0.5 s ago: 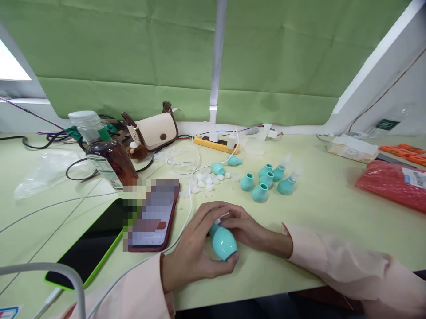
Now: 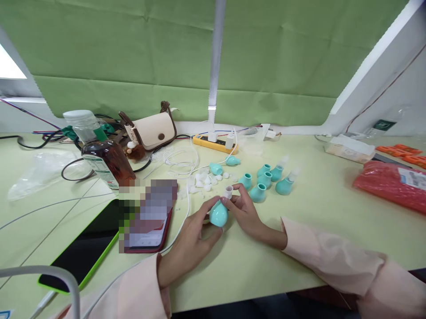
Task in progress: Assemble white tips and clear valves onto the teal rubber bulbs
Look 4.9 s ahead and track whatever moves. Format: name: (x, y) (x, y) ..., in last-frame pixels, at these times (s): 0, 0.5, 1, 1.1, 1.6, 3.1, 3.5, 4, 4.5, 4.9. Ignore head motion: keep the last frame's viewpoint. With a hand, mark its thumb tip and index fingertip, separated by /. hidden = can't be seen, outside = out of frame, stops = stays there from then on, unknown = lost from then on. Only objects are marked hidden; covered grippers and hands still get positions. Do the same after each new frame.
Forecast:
teal rubber bulb: (218, 214) (209, 218) (210, 225) (210, 225) (211, 227) (213, 236) (208, 236) (200, 225) stops
clear valve tube: (227, 193) (231, 200) (237, 213) (234, 217) (230, 224) (233, 231) (232, 234) (221, 218) (222, 221) (223, 222)
white silicone tip: hidden hidden hidden hidden hidden hidden hidden (216, 191) (236, 219) (236, 219)
left hand: (222, 231)/(221, 199) (216, 221)/(219, 212) (226, 225)/(223, 220) (227, 227)/(224, 221) (228, 231)/(224, 225) (228, 238)/(229, 230) (224, 242)/(227, 233) (216, 226)/(216, 219) (218, 226)/(216, 221) (218, 229)/(217, 224)
right hand: (223, 200)/(227, 195) (229, 202)/(226, 202) (235, 224)/(232, 212) (234, 228)/(228, 214) (239, 224)/(230, 220) (223, 223)/(234, 244) (214, 191)/(214, 189) (215, 193)/(221, 200) (242, 225)/(231, 221) (242, 224)/(231, 219)

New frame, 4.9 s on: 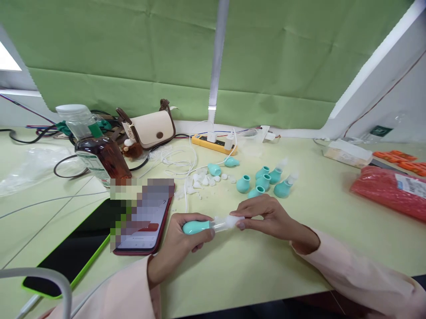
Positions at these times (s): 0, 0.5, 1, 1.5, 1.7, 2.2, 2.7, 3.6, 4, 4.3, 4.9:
teal rubber bulb: (196, 228) (197, 229) (200, 236) (201, 240) (202, 242) (203, 243) (202, 238) (236, 178) (251, 173) stops
clear valve tube: (220, 224) (221, 227) (223, 232) (224, 234) (223, 235) (222, 235) (222, 229) (257, 164) stops
white silicone tip: (234, 222) (233, 226) (233, 231) (235, 233) (233, 234) (231, 233) (234, 228) (273, 156) (267, 156) (264, 156) (258, 155)
left hand: (215, 231)/(213, 226) (216, 234)/(214, 227) (217, 239)/(219, 233) (218, 242)/(220, 235) (218, 242)/(219, 235) (219, 244)/(219, 236) (220, 241)/(220, 230) (213, 240)/(211, 202) (213, 236)/(224, 227) (214, 237)/(224, 232) (214, 239)/(223, 236)
right hand: (239, 228)/(228, 222) (238, 233)/(228, 225) (243, 235)/(238, 236) (242, 241)/(231, 236) (240, 242)/(228, 236) (237, 243)/(224, 237) (238, 240)/(227, 228) (258, 164)/(259, 161) (254, 160)/(259, 158) (242, 157)/(242, 149) (214, 183)/(212, 179)

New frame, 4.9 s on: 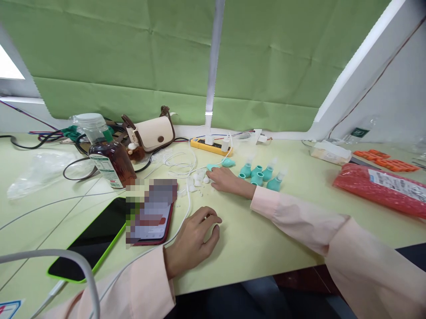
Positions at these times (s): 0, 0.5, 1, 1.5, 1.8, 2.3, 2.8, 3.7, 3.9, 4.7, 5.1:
clear valve tube: (207, 179) (216, 212) (211, 218) (211, 224) (215, 224) (216, 219) (214, 223) (213, 224) (212, 225) (218, 222) (219, 224)
left hand: (216, 227)/(224, 225) (218, 218)/(221, 210) (211, 222)/(214, 220) (213, 228)/(214, 223) (217, 227)/(219, 225) (218, 224)/(218, 219) (220, 227)/(221, 224) (215, 228)/(217, 228) (216, 228)/(217, 229) (219, 226)/(222, 219) (221, 230)/(225, 222)
right hand: (214, 182)/(211, 179) (225, 217)/(220, 209) (211, 188)/(203, 179) (207, 193)/(199, 193) (209, 196)/(204, 199) (213, 198)/(209, 203) (225, 221)/(217, 220) (227, 222)/(218, 218) (225, 225)/(218, 219) (222, 224)/(214, 211) (223, 225)/(216, 223)

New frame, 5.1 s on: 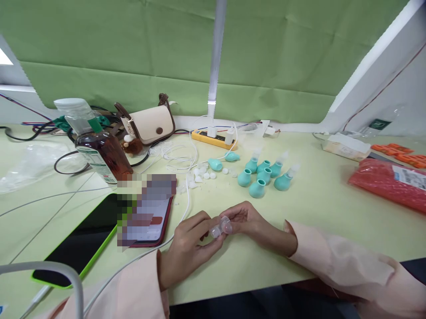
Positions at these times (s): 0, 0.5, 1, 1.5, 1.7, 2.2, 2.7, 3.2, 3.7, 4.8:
teal rubber bulb: (215, 165) (215, 165) (215, 165) (215, 165) (215, 165) (215, 171) (237, 206) (242, 210) (241, 212) (242, 221)
clear valve tube: (220, 228) (220, 226) (220, 226) (215, 223) (212, 218) (208, 215) (210, 214) (218, 218) (217, 220) (222, 221)
left hand: (222, 234)/(227, 225) (222, 230)/(228, 223) (223, 232)/(229, 222) (218, 227)/(219, 223) (216, 222)/(214, 217) (215, 219)/(210, 218) (215, 219)/(213, 214) (222, 222)/(224, 216) (220, 225)/(222, 216) (209, 237)/(226, 226)
right hand: (224, 229)/(217, 226) (226, 230)/(215, 223) (229, 231)/(216, 224) (220, 180)/(215, 158) (219, 171)/(210, 160) (218, 174)/(212, 167) (250, 203)/(239, 193) (248, 228)/(240, 202) (246, 231)/(240, 206) (245, 238)/(235, 217)

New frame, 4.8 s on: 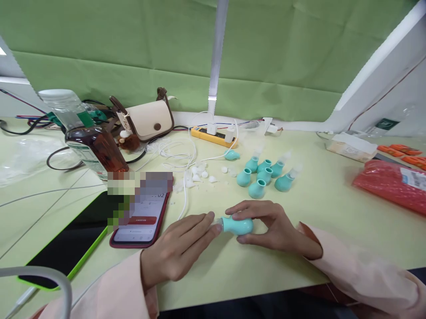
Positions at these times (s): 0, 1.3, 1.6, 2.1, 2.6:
teal rubber bulb: (238, 226) (239, 231) (236, 227) (198, 239) (193, 238)
clear valve tube: (218, 224) (214, 231) (212, 226) (204, 214) (216, 225)
white silicone tip: hidden (211, 180) (211, 180) (211, 179) (227, 217)
left hand: (203, 240)/(222, 230) (222, 238)/(227, 233) (222, 235)/(220, 221) (207, 212)/(215, 214) (219, 232)/(222, 225)
right hand: (242, 243)/(231, 220) (228, 244)/(224, 228) (222, 247)/(221, 221) (218, 180)/(215, 177) (231, 227)/(228, 217)

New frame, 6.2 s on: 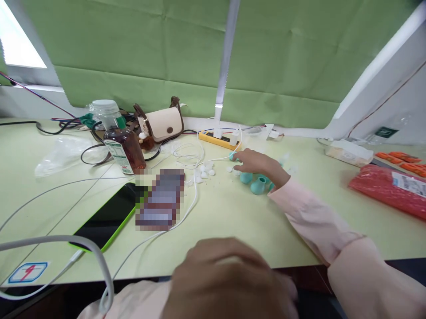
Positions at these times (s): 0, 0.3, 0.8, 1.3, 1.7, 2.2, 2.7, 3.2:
clear valve tube: hidden hidden (215, 199) (216, 208) (217, 205) (220, 207) (219, 207) (216, 206)
left hand: (267, 291)/(298, 298) (241, 238)/(256, 239) (216, 195)/(226, 199) (217, 198)/(219, 201) (214, 198)/(217, 193) (222, 202)/(220, 199) (221, 201)/(220, 200) (218, 200)/(220, 199)
right hand: (236, 169)/(234, 162) (233, 172)/(231, 167) (221, 205)/(209, 197) (219, 186)/(215, 185) (224, 191)/(221, 191) (226, 205)/(219, 201) (228, 207)/(216, 203) (224, 217)/(214, 202)

